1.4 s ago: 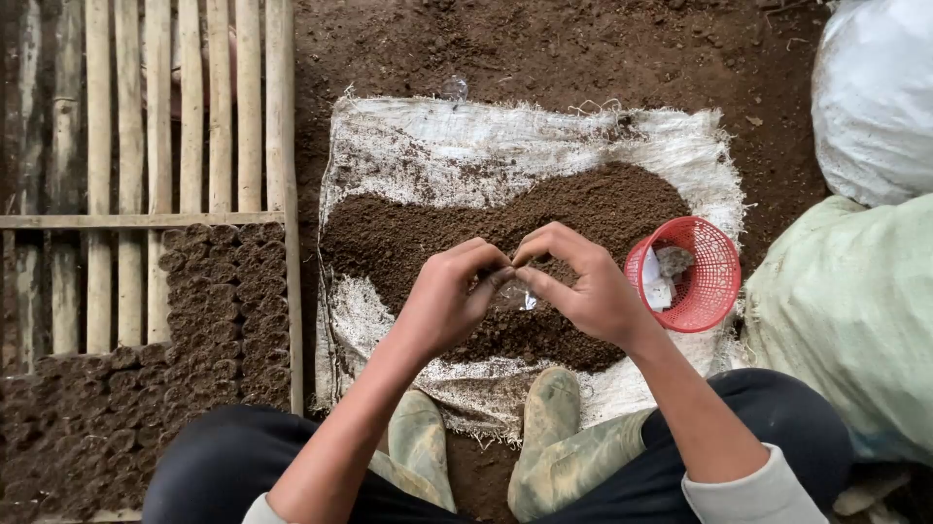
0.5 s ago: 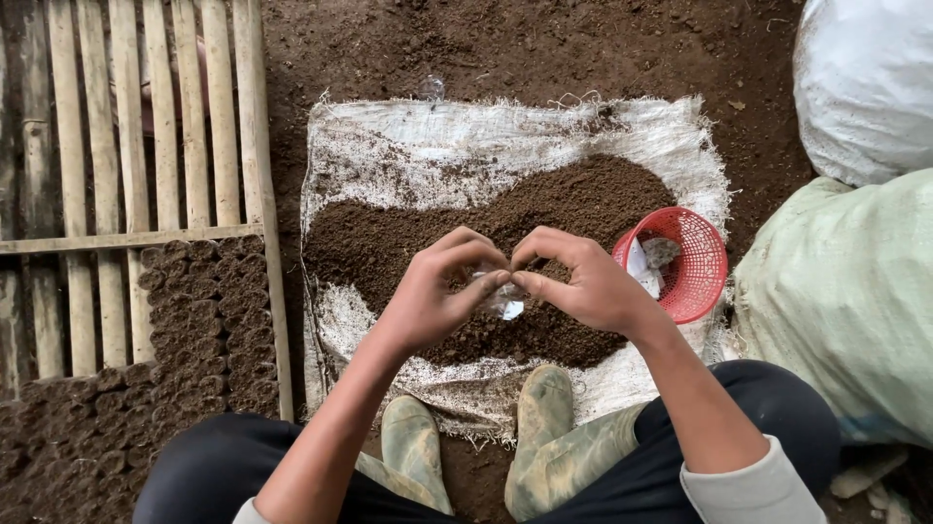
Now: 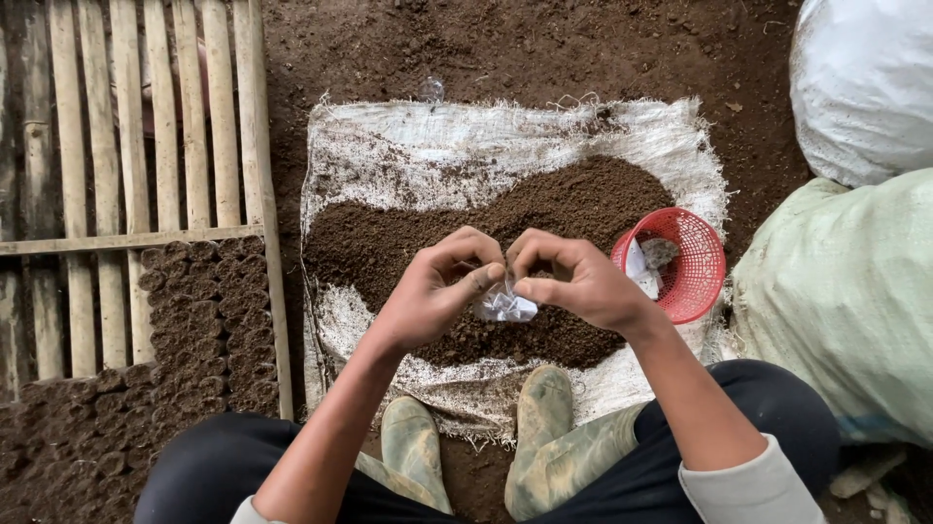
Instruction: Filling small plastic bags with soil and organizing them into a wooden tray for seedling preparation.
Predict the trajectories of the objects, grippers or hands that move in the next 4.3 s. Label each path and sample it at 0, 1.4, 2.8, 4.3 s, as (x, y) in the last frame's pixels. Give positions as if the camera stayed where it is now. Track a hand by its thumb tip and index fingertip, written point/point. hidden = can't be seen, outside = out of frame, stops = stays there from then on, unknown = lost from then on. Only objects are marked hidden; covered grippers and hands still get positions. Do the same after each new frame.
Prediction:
small clear plastic bag: (504, 300) (502, 256) (493, 261) (482, 262)
left hand: (502, 271)/(505, 280) (498, 268)/(496, 250) (482, 241)/(481, 229) (458, 229)/(463, 221)
right hand: (518, 290)/(516, 291) (508, 243)/(497, 262) (506, 243)/(504, 257) (516, 238)/(498, 250)

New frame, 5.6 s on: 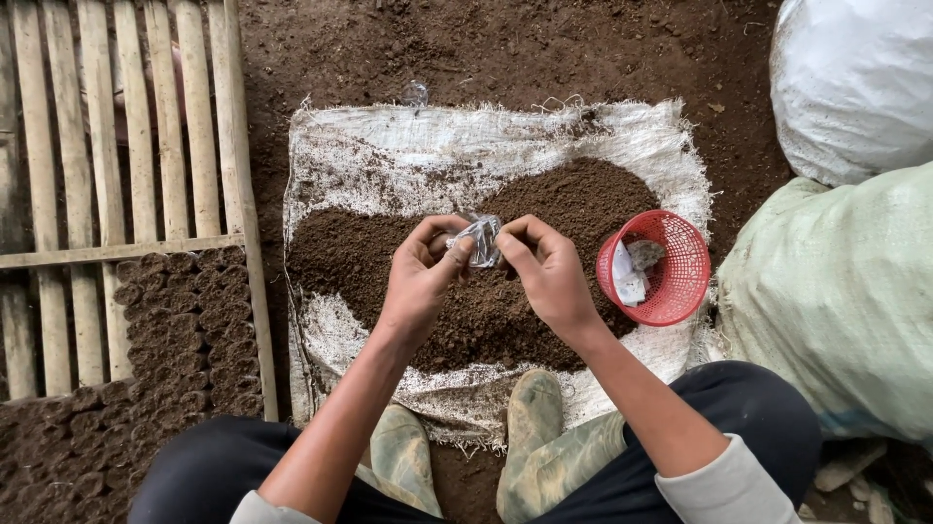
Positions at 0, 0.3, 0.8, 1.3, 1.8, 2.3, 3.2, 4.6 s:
small clear plastic bag: (481, 242) (480, 236) (479, 246) (501, 258) (464, 254) (455, 253) (458, 273) (474, 266)
left hand: (470, 241)/(467, 226) (485, 238)/(447, 210) (489, 246)/(480, 232) (488, 256)/(499, 247) (452, 256)/(455, 257) (447, 255)/(445, 249) (445, 270)/(452, 249) (471, 269)/(468, 268)
right hand: (499, 237)/(493, 252) (500, 237)/(499, 251) (489, 255)/(488, 262) (501, 233)/(508, 252) (472, 252)/(481, 268) (454, 251)/(455, 263) (454, 278)/(457, 240) (469, 259)/(471, 243)

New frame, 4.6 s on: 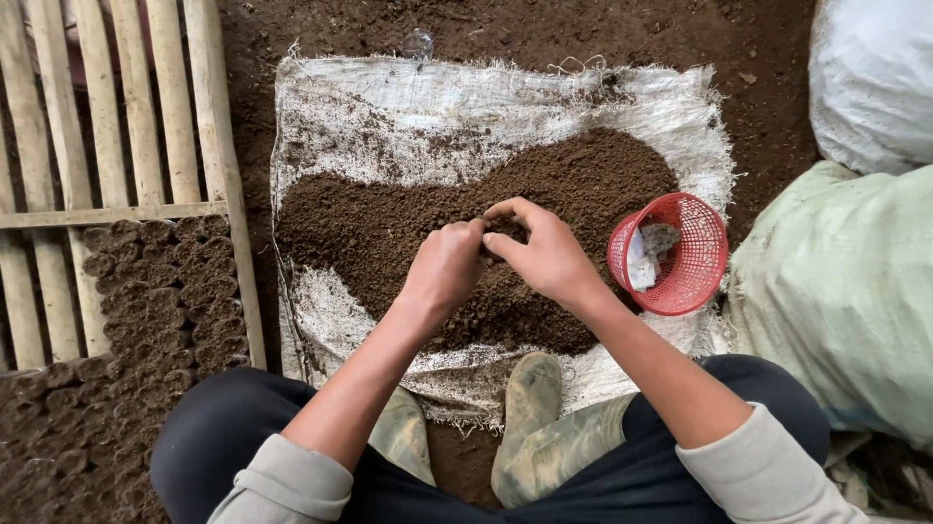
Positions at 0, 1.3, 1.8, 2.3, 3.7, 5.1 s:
small clear plastic bag: (487, 240) hidden hidden (495, 247) (490, 239) (495, 220)
left hand: (481, 241)/(478, 239) (462, 250)/(474, 238) (471, 253)/(479, 234) (485, 253)/(484, 234) (478, 247)/(483, 241) (464, 180)/(474, 173)
right hand: (486, 236)/(487, 216) (516, 249)/(538, 222) (491, 276)/(491, 261) (492, 260)/(490, 246) (514, 255)/(499, 242) (519, 220)/(509, 243)

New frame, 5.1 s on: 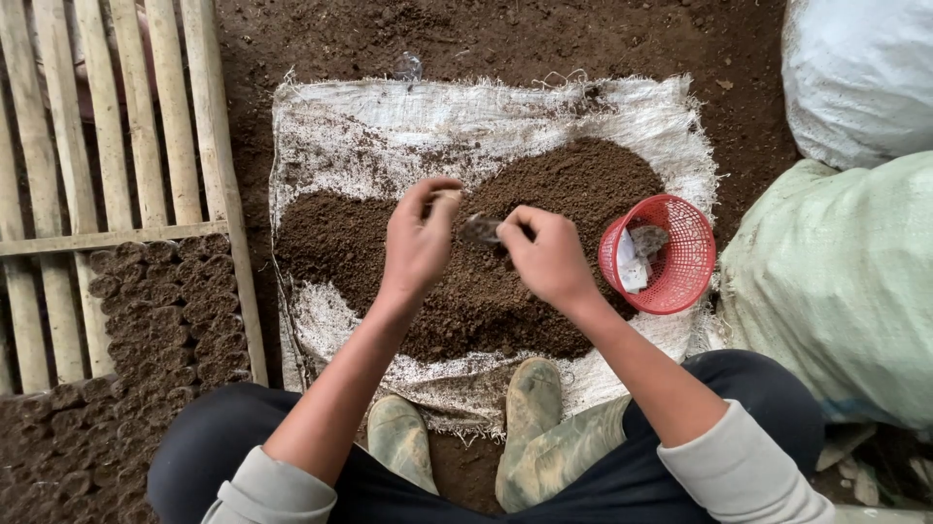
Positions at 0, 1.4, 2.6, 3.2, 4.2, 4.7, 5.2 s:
small clear plastic bag: (483, 230) (467, 229) (463, 226) (464, 227) (474, 233) (444, 239) (427, 243)
left hand: (451, 193)/(460, 186) (452, 213)/(478, 205) (451, 210)/(471, 199) (453, 204)/(478, 197) (462, 213)/(481, 221) (418, 207)/(445, 223) (400, 215)/(427, 221)
right hand: (505, 229)/(497, 251) (474, 243)/(472, 241) (467, 243)/(472, 242) (476, 246)/(477, 240) (494, 209)/(492, 225) (457, 242)/(455, 232) (488, 262)/(497, 237)

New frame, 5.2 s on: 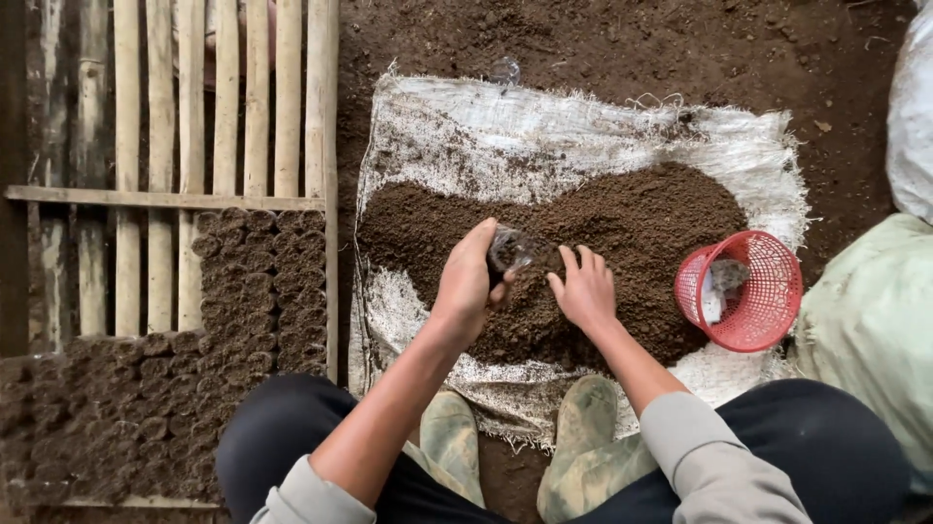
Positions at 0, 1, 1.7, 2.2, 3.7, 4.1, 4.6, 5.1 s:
small clear plastic bag: (510, 252) (531, 254) (559, 240) (558, 238) (564, 238) (567, 240) (573, 242) (588, 237)
left hand: (489, 220)/(512, 229) (510, 217)/(541, 245) (535, 208)/(555, 243) (537, 199)/(561, 227) (556, 205)/(564, 240) (560, 204)/(567, 237) (572, 204)/(590, 235) (605, 268)/(616, 229)
right hand: (552, 274)/(564, 250) (560, 280)/(557, 271) (595, 232)/(579, 219) (574, 241)/(561, 217) (582, 231)/(579, 208) (584, 229)/(570, 201) (583, 222)/(576, 220) (617, 214)/(602, 214)

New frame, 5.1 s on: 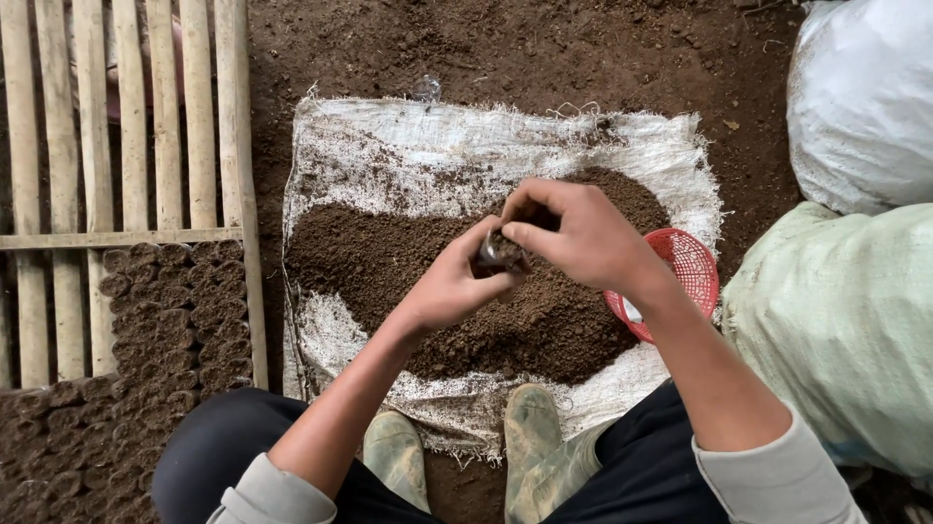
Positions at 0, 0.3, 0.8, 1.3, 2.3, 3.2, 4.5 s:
small clear plastic bag: (499, 250) (489, 246) (485, 247) (488, 244) (485, 248) (481, 244) (478, 242)
left hand: (520, 280)/(528, 241) (504, 267)/(515, 244) (501, 266)/(511, 250) (505, 265)/(512, 244) (506, 271)/(512, 244) (495, 266)/(501, 232) (493, 267)/(500, 224)
right hand: (520, 227)/(507, 228) (525, 228)/(511, 218) (506, 258)/(498, 246) (516, 239)/(511, 232) (513, 251)/(491, 239) (529, 189)/(534, 191) (497, 309)/(489, 289)

